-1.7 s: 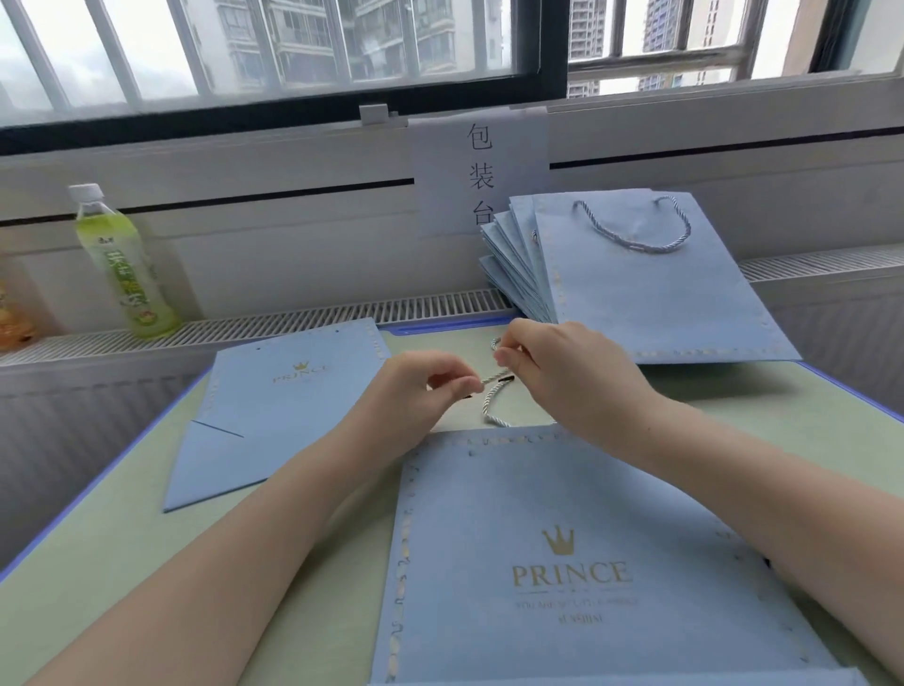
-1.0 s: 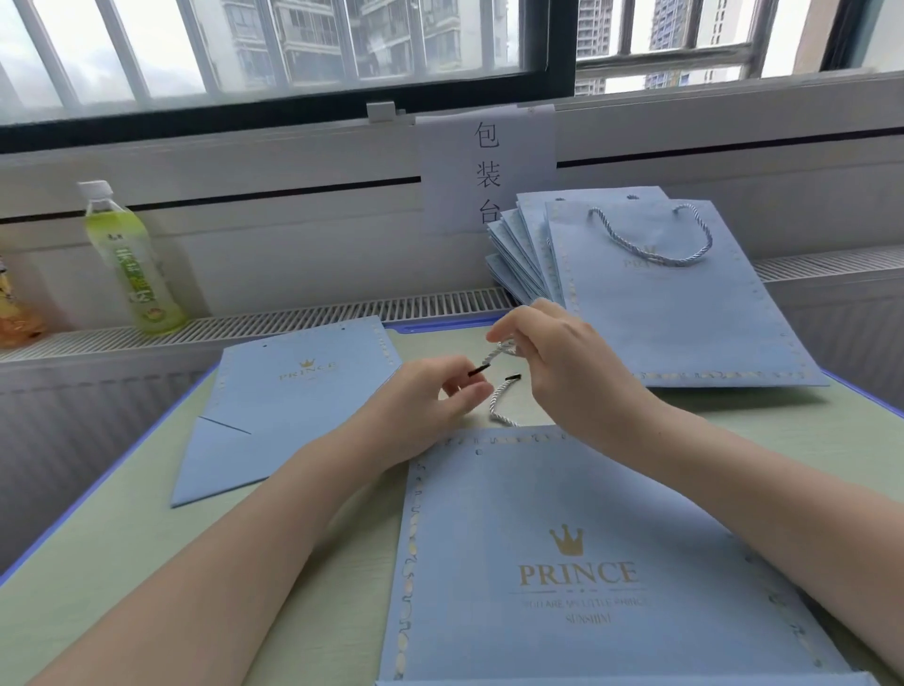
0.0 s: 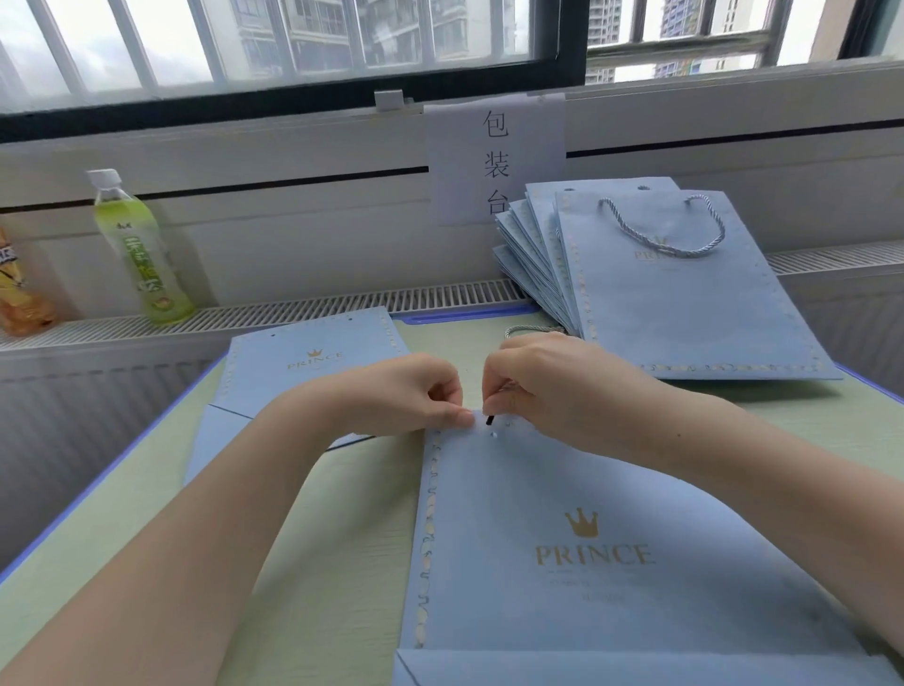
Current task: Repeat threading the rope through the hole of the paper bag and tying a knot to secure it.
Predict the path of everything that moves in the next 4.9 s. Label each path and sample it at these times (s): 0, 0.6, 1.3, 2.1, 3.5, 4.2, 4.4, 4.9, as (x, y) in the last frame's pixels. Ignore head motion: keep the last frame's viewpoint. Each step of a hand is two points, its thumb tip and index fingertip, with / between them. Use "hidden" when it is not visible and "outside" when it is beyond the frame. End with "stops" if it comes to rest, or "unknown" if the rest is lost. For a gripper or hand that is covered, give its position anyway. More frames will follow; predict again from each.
light blue PRINCE paper bag: (614, 566) (585, 549) (581, 553) (588, 559) (575, 553) (529, 536) (514, 539) (515, 580)
twisted silver-blue rope handle: (493, 413) (694, 400) (702, 410) (712, 421) hidden (470, 359) (495, 336) (471, 377)
left hand: (475, 419)/(453, 416) (486, 371)/(495, 370) (474, 368)/(469, 388) (485, 380)/(475, 399) (482, 335)/(469, 403) (451, 333)/(403, 359) (440, 347)/(396, 373) (502, 286)/(498, 339)
right hand: (477, 391)/(481, 396) (509, 352)/(505, 363) (490, 388)/(501, 388) (464, 379)/(480, 386) (459, 400)/(468, 387) (485, 320)/(518, 330) (525, 258)/(538, 277) (501, 310)/(490, 308)

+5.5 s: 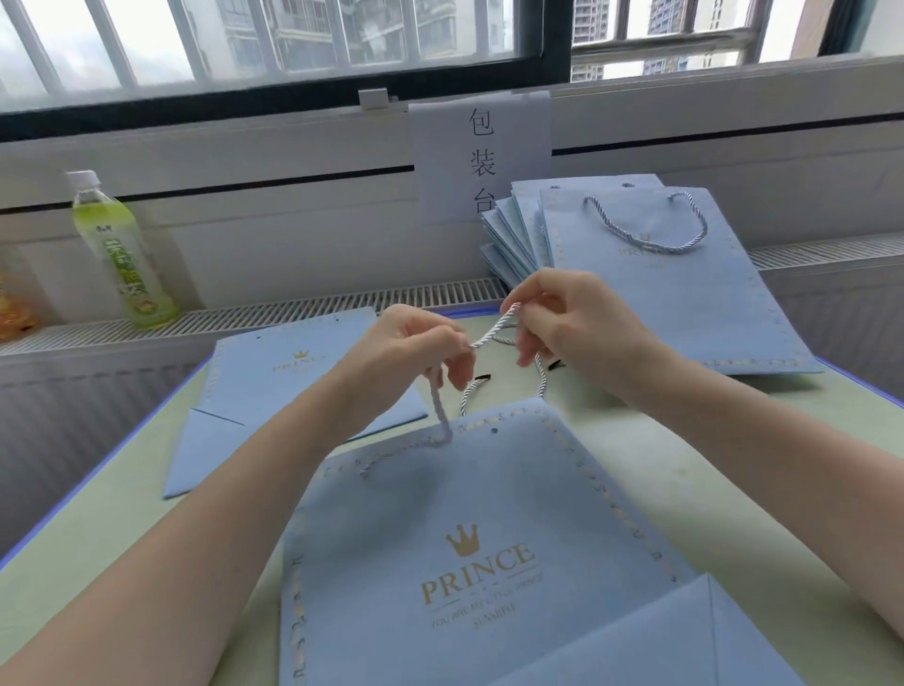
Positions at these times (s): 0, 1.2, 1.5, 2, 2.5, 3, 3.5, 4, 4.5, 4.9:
light blue PRINCE paper bag: (501, 580) (496, 561) (494, 561) (496, 560) (503, 566) (508, 584) (529, 569) stops
twisted silver-blue rope handle: (441, 396) (464, 435) (465, 442) (475, 450) (474, 470) (472, 497) (477, 454) stops
twisted silver-blue rope handle: (468, 395) (468, 395) (468, 395) (468, 395) (468, 395) (468, 395) (468, 395) (487, 386) (481, 363) (507, 314)
left hand: (468, 345)/(475, 383) (466, 381)/(464, 397) (470, 383)/(465, 397) (428, 401)/(463, 397) (449, 400)/(459, 389) (453, 437)/(472, 412) (453, 433)/(461, 413) (467, 395)/(479, 409) (472, 373)/(468, 352) (516, 399)/(508, 385)
right hand: (529, 303)/(505, 313) (469, 385)/(479, 409) (472, 390)/(481, 417) (462, 397)/(466, 381) (456, 397)/(456, 373) (438, 418)/(431, 383) (474, 397)/(459, 381) (491, 350)/(501, 360) (471, 378)/(453, 348) (539, 243)/(526, 236)

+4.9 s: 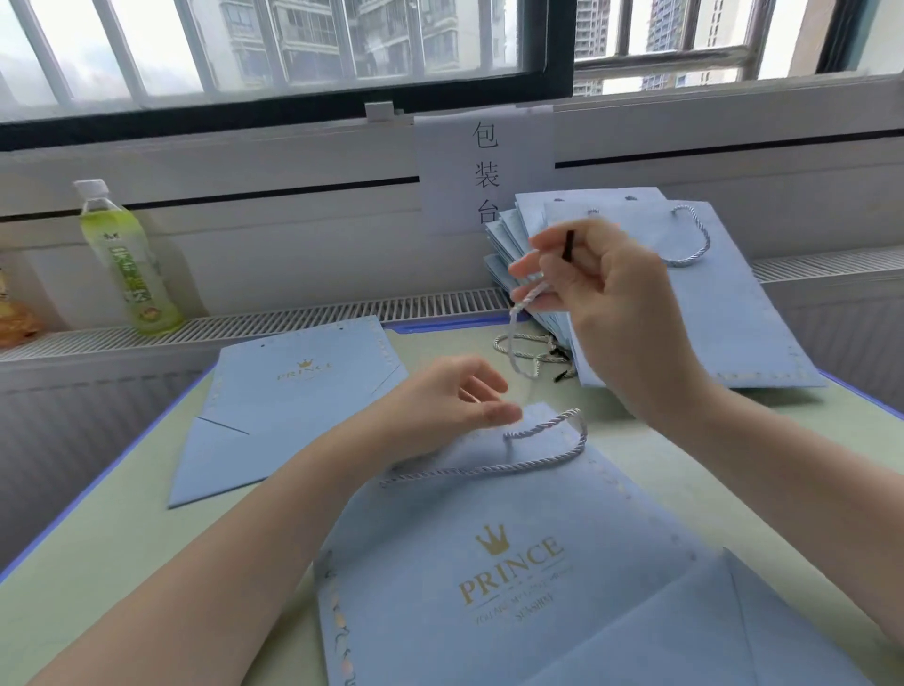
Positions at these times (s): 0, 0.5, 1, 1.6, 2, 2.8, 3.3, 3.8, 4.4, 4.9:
light blue PRINCE paper bag: (537, 583) (529, 610) (490, 544) (516, 368) (427, 407) (534, 413) (595, 516) (597, 519) (608, 533) (605, 552)
twisted silver-blue rope handle: (508, 468) (508, 468) (508, 468) (529, 235) hidden hidden hidden hidden hidden hidden
twisted silver-blue rope handle: (514, 325) (629, 392) (619, 438) (615, 436) (613, 434) (538, 392) (493, 367) hidden hidden (611, 467)
left hand: (521, 410)/(513, 396) (507, 436)/(520, 429) (441, 374)/(460, 370) (439, 317)/(438, 318) unknown
right hand: (545, 255)/(532, 249) (595, 206)/(565, 243) (477, 378)/(508, 409) (619, 174)/(542, 219) (496, 301)/(527, 299) (638, 260)/(600, 248) (499, 354)/(498, 361) (495, 360)/(500, 361) (473, 390)/(486, 384) (484, 404)/(486, 400)

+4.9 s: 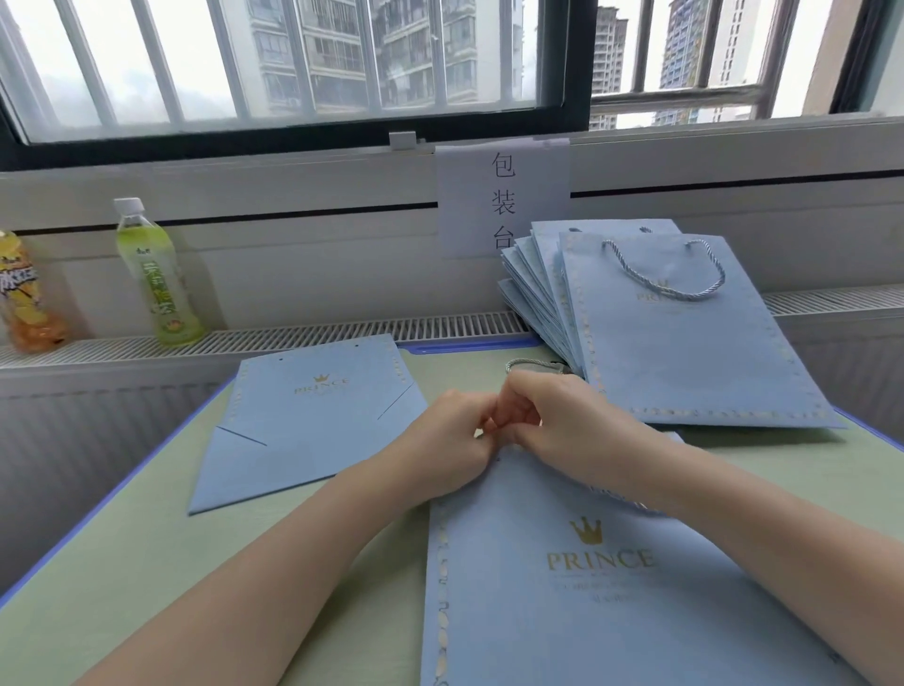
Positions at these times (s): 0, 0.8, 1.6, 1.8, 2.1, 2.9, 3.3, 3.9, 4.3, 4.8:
light blue PRINCE paper bag: (614, 587) (600, 594) (608, 568) (610, 570) (604, 569) (602, 581) (592, 572) (568, 577) (558, 579) (558, 579)
twisted silver-blue rope handle: (621, 499) (695, 454) (698, 452) (699, 451) (698, 449) (543, 424) (482, 414) (522, 337) (529, 348) (403, 310)
left hand: (507, 429)/(505, 439) (487, 376)/(453, 418) (490, 373)/(481, 408) (484, 381)/(483, 415) (484, 385)/(484, 419) (491, 386)/(479, 427) (465, 354)/(463, 407) (446, 393)/(406, 418) (502, 352)/(494, 396) (365, 275)/(355, 325)
right hand: (495, 429)/(498, 427) (488, 400)/(504, 404) (495, 389)/(493, 391) (477, 414)/(482, 415) (468, 409)/(470, 409) (459, 419)/(487, 401) (480, 407)/(476, 393) (546, 288)/(547, 294) (511, 342)/(504, 340) (498, 353)/(486, 375)

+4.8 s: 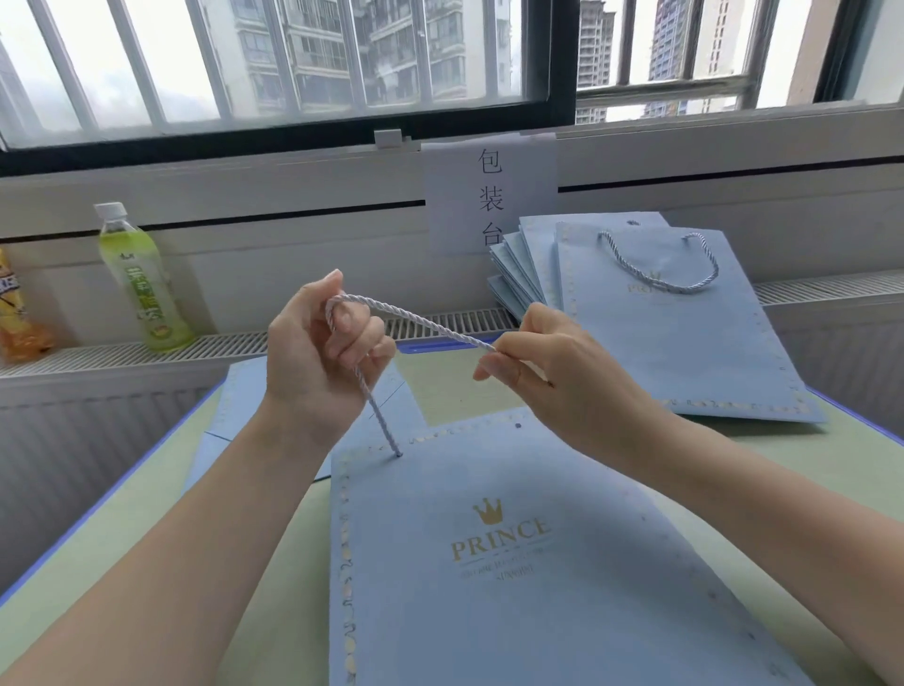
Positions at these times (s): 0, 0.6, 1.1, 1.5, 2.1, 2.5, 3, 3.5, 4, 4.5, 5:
light blue PRINCE paper bag: (530, 580) (520, 585) (515, 587) (520, 586) (532, 592) (529, 595) (591, 572) (615, 524) (473, 404) (401, 332) (539, 205)
twisted silver-blue rope handle: (388, 310) (513, 495) (479, 497) (477, 500) (474, 511) (472, 520) (546, 346) (594, 296) (463, 276) (372, 286) (545, 152)
left hand: (350, 276)/(340, 327) (504, 424)/(491, 419) (467, 404)/(469, 422) (474, 405)/(472, 424) (453, 451)/(489, 440) (455, 435)/(466, 430) (475, 403)/(487, 434) (403, 315)/(470, 359) (322, 303)/(358, 307) (240, 331)/(260, 336) (452, 333)/(460, 317)
right hand: (486, 351)/(475, 374) (520, 340)/(508, 326) (499, 402)/(478, 411) (516, 422)/(497, 428) (472, 415)/(454, 410) (461, 423)/(447, 413) (579, 266)/(577, 254) (657, 220)/(667, 198) (568, 250)/(566, 244) (518, 317)/(485, 347) (592, 282)/(585, 296)

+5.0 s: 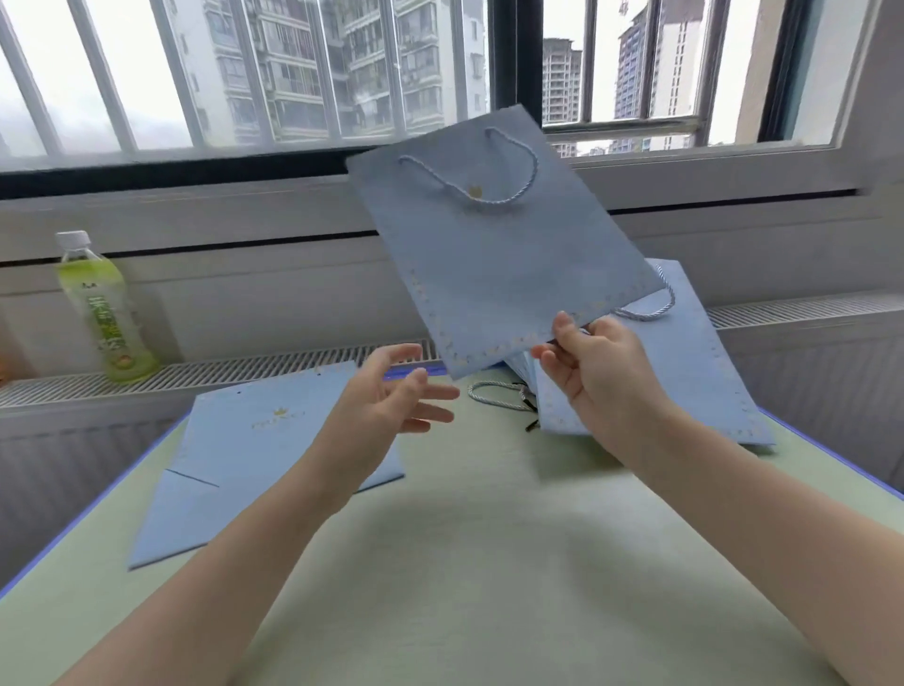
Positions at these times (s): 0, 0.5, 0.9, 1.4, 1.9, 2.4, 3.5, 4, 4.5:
light blue PRINCE paper bag: (501, 240) (582, 288) (599, 334) stops
twisted silver-blue rope handle: (494, 201) (576, 264) (579, 299) stops
light blue PRINCE paper bag: (254, 455) (254, 455) (254, 455) (254, 455) (254, 455) (312, 510) (322, 503) stops
black-tipped silver-blue ropes: (499, 395) (499, 395) (499, 395) (499, 395) (483, 393) (511, 571) (477, 493) (443, 436) (514, 404)
left hand: (420, 363)/(428, 347) (421, 423)/(431, 417) (417, 433)/(421, 421) (420, 430)/(416, 415) (418, 439)/(391, 419) (343, 408)/(350, 414) (325, 431)/(286, 427) (319, 432)/(286, 425) (310, 433)/(282, 426)
right hand: (554, 312)/(548, 325) (616, 325)/(620, 329) (591, 315)/(590, 315) (448, 441)/(462, 420) (470, 428)/(477, 425) (406, 498)/(399, 470) (473, 428)/(485, 427) (459, 397)/(504, 383) (456, 414)/(472, 406)

